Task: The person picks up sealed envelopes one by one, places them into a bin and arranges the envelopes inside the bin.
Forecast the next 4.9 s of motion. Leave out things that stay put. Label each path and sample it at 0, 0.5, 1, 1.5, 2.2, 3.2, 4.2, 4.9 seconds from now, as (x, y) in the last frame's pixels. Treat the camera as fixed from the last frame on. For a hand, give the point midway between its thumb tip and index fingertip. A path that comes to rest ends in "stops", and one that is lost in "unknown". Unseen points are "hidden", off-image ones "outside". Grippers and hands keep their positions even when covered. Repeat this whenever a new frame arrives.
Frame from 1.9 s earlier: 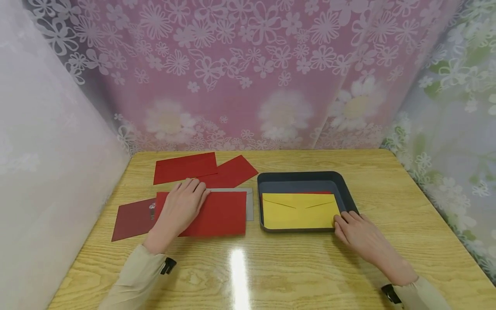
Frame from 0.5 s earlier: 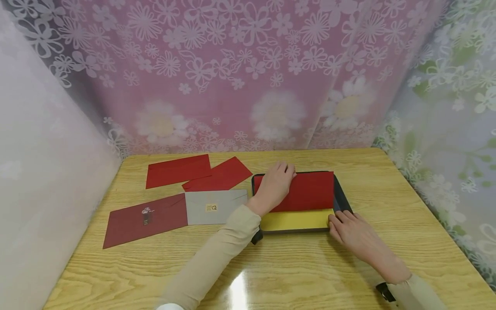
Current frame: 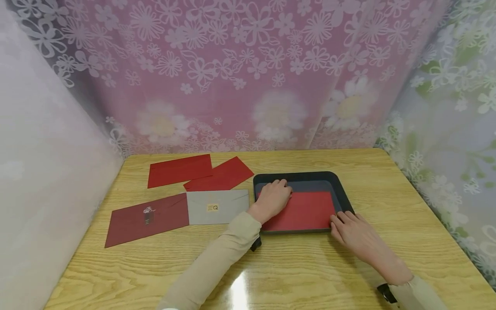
maroon envelope with flower decoration: (149, 220) (149, 220) (149, 220) (149, 220) (147, 220) (155, 216) (189, 186) (281, 172)
left hand: (296, 193) (276, 178) (230, 173) (178, 188) (151, 210) (156, 201) (192, 168) (274, 156)

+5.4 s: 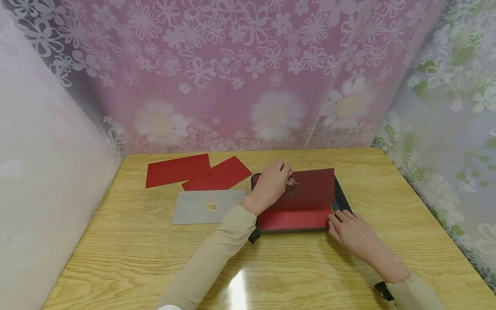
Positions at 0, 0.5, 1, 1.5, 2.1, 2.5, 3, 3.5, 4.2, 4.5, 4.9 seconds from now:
maroon envelope with flower decoration: (293, 189) (294, 210) stops
gray envelope with gold seal: (210, 207) (210, 207) (210, 207) (210, 207) (211, 208) (214, 212) (214, 204) (213, 191) (240, 175) (273, 175) (295, 190)
left hand: (295, 173) (295, 193) (280, 177) (232, 180) (215, 198) (213, 203) (216, 187) (217, 170) (244, 154) (275, 155) (298, 172)

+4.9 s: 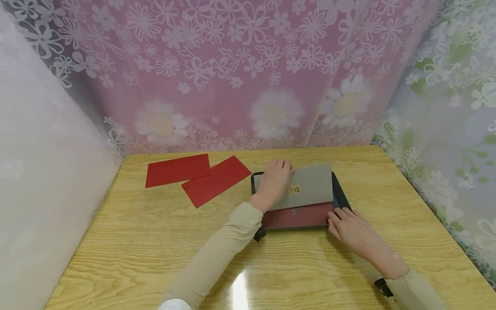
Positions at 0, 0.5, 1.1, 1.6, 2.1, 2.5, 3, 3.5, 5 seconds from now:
gray envelope with gold seal: (294, 188) (295, 209) stops
plain red envelope: (178, 171) (178, 171) (178, 171) (178, 170) (173, 174) (170, 183) (172, 197) (174, 199) (183, 190)
plain red envelope: (216, 181) (216, 181) (216, 181) (216, 180) (212, 186) (208, 198) (210, 215) stops
left hand: (298, 170) (296, 191) (249, 164) (215, 178) (211, 186) (207, 198) (209, 215) (186, 189) (187, 176)

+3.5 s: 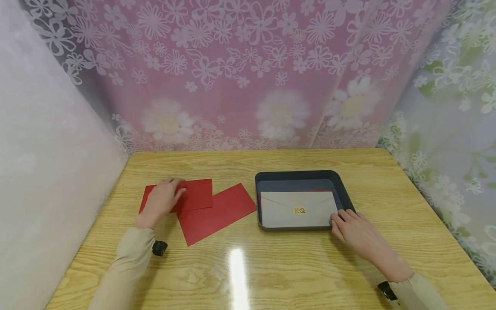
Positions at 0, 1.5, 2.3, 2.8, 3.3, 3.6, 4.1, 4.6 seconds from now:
plain red envelope: (179, 196) (188, 188) (261, 172) (303, 181) (299, 207) stops
left hand: (191, 186) (192, 174) (265, 155) (302, 169) (299, 190) (296, 194) (274, 173) (229, 179)

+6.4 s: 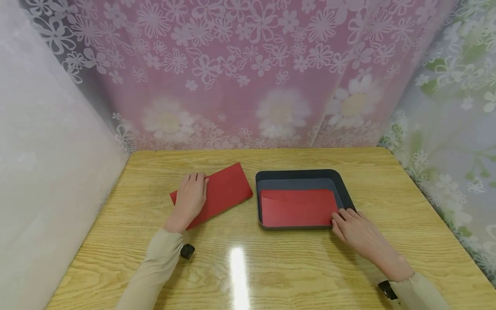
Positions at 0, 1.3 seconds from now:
plain red envelope: (212, 195) (303, 177)
left hand: (213, 180) (300, 166)

